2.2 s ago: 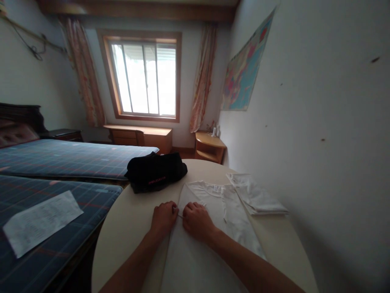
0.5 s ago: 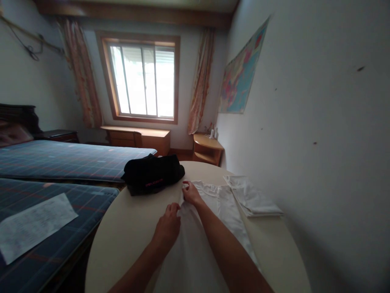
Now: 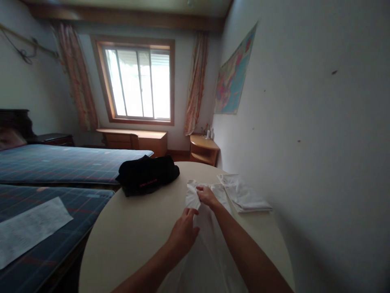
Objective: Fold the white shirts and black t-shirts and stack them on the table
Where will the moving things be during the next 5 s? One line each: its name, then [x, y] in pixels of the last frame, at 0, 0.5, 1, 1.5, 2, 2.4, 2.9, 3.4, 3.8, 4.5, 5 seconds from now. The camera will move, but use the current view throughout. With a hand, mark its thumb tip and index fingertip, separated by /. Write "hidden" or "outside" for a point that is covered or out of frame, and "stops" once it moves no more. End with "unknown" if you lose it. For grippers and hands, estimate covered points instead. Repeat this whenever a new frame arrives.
white shirt: [208, 232] [210, 234] [206, 227] [200, 214] [201, 216] [202, 217] [202, 215] [201, 214] [203, 215] [202, 218] [200, 210]
left hand: [196, 229]/[199, 216] [198, 232]/[201, 216] [196, 223]/[195, 208] [186, 221]/[187, 213] [186, 216]/[187, 217] [186, 219]/[188, 217] [184, 225]/[188, 223] [186, 224]/[190, 222] [187, 226]/[191, 220] [187, 226]/[191, 218] [178, 220]/[179, 207]
right hand: [196, 192]/[194, 187] [198, 202]/[199, 194] [193, 197]/[195, 189] [194, 184]/[197, 179] [197, 184]/[198, 186] [198, 185]/[198, 183] [194, 180]/[194, 177] [194, 179]/[195, 177] [196, 189]/[196, 184] [193, 201]/[195, 194] [193, 188]/[195, 182]

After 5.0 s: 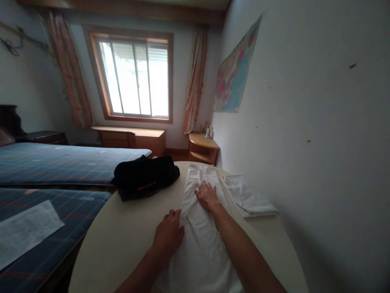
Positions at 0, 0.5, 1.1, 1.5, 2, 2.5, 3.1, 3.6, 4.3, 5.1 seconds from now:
left hand: [180, 227]/[181, 212] [179, 219]/[180, 211] [190, 247]/[194, 227] [189, 235]/[190, 226] [190, 232]/[187, 231] [193, 238]/[194, 231] [193, 251]/[198, 240] [194, 253]/[199, 241] [195, 256]/[200, 243] [195, 262]/[201, 244]
right hand: [195, 190]/[197, 184] [183, 257]/[182, 232] [208, 232]/[202, 222] [207, 225]/[202, 219] [199, 193]/[201, 195] [202, 189]/[202, 189] [198, 192]/[198, 185] [198, 191]/[198, 184] [187, 190]/[190, 183] [195, 211]/[198, 201]

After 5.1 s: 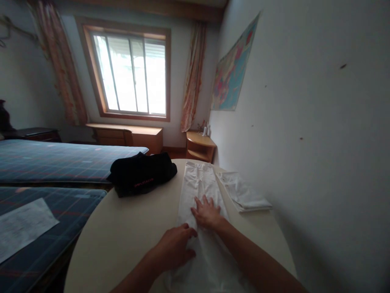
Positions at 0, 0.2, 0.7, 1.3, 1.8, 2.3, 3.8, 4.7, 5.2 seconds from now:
white shirt: [202, 208] [202, 203] [200, 199] [202, 200] [202, 200] [202, 200] [201, 201] [201, 204] [202, 206]
left hand: [191, 254]/[198, 237] [190, 241]/[195, 224] [181, 225]/[183, 211] [185, 215]/[184, 209] [194, 244]/[198, 228] [200, 234]/[200, 231] [198, 229]/[202, 229] [210, 267]/[214, 258] [198, 253]/[208, 254]
right hand: [192, 207]/[195, 197] [191, 202]/[195, 192] [196, 203]/[196, 192] [179, 276]/[171, 251] [216, 222]/[216, 216] [217, 227]/[221, 226] [222, 253]/[222, 238] [218, 242]/[221, 248] [209, 212]/[211, 215]

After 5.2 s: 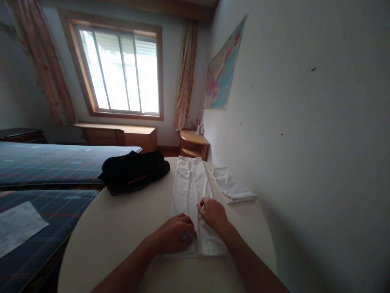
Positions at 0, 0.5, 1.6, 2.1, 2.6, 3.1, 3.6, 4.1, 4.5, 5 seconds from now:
white shirt: [193, 199] [193, 198] [193, 203] [192, 203] [193, 204] [193, 204] [193, 204] [194, 204] [194, 204] [194, 209]
left hand: [188, 241]/[197, 241] [188, 242]/[195, 245] [187, 231]/[189, 236] [184, 227]/[189, 229] [190, 251]/[194, 244] [192, 267]/[198, 261] [193, 281]/[201, 254] [184, 266]/[189, 265] [189, 270]/[198, 265] [194, 277]/[201, 232]
right hand: [199, 204]/[201, 207] [195, 202]/[196, 204] [189, 206]/[184, 200] [188, 202]/[183, 201] [190, 204]/[189, 201] [191, 206]/[188, 201] [192, 206]/[190, 202] [192, 208]/[190, 203] [192, 207]/[190, 202] [194, 211]/[190, 209]

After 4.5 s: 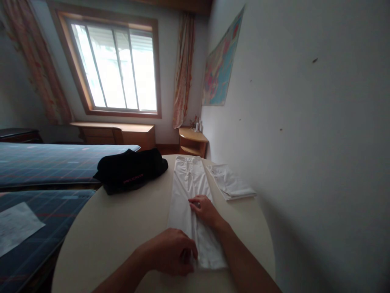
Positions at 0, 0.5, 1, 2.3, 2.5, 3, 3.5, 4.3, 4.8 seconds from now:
white shirt: [192, 202] [192, 207] [192, 211] [192, 210] [192, 210] [192, 211] [191, 210] [188, 206] [188, 204]
left hand: [187, 269]/[196, 263] [192, 275]/[199, 230] [185, 243]/[195, 221] [190, 245]/[192, 215] [191, 248]/[192, 216] [189, 242]/[192, 215] [190, 249]/[193, 219] [188, 231]/[188, 209] [189, 238]/[189, 212]
right hand: [191, 204]/[188, 200] [192, 209]/[188, 207] [193, 204]/[195, 200] [189, 187]/[191, 186] [188, 192]/[188, 187] [186, 186]/[186, 183] [181, 184]/[182, 179] [180, 174]/[182, 170] [167, 174]/[170, 169]

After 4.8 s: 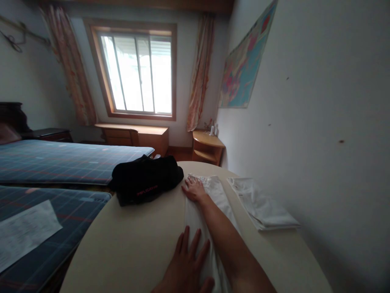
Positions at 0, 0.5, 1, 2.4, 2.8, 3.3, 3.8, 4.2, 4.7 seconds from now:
white shirt: [207, 228] [208, 228] [210, 226] [209, 229] [211, 236] [211, 237] [211, 235] [211, 237] [215, 250]
left hand: [211, 284]/[209, 242] [212, 281]/[208, 240] [205, 269]/[206, 234] [203, 283]/[209, 252] outside outside outside outside [187, 253]/[195, 245]
right hand: [182, 186]/[185, 180] [201, 181]/[202, 178] [205, 184]/[207, 179] [214, 275]/[211, 246] outside outside outside outside [252, 270]/[241, 259]

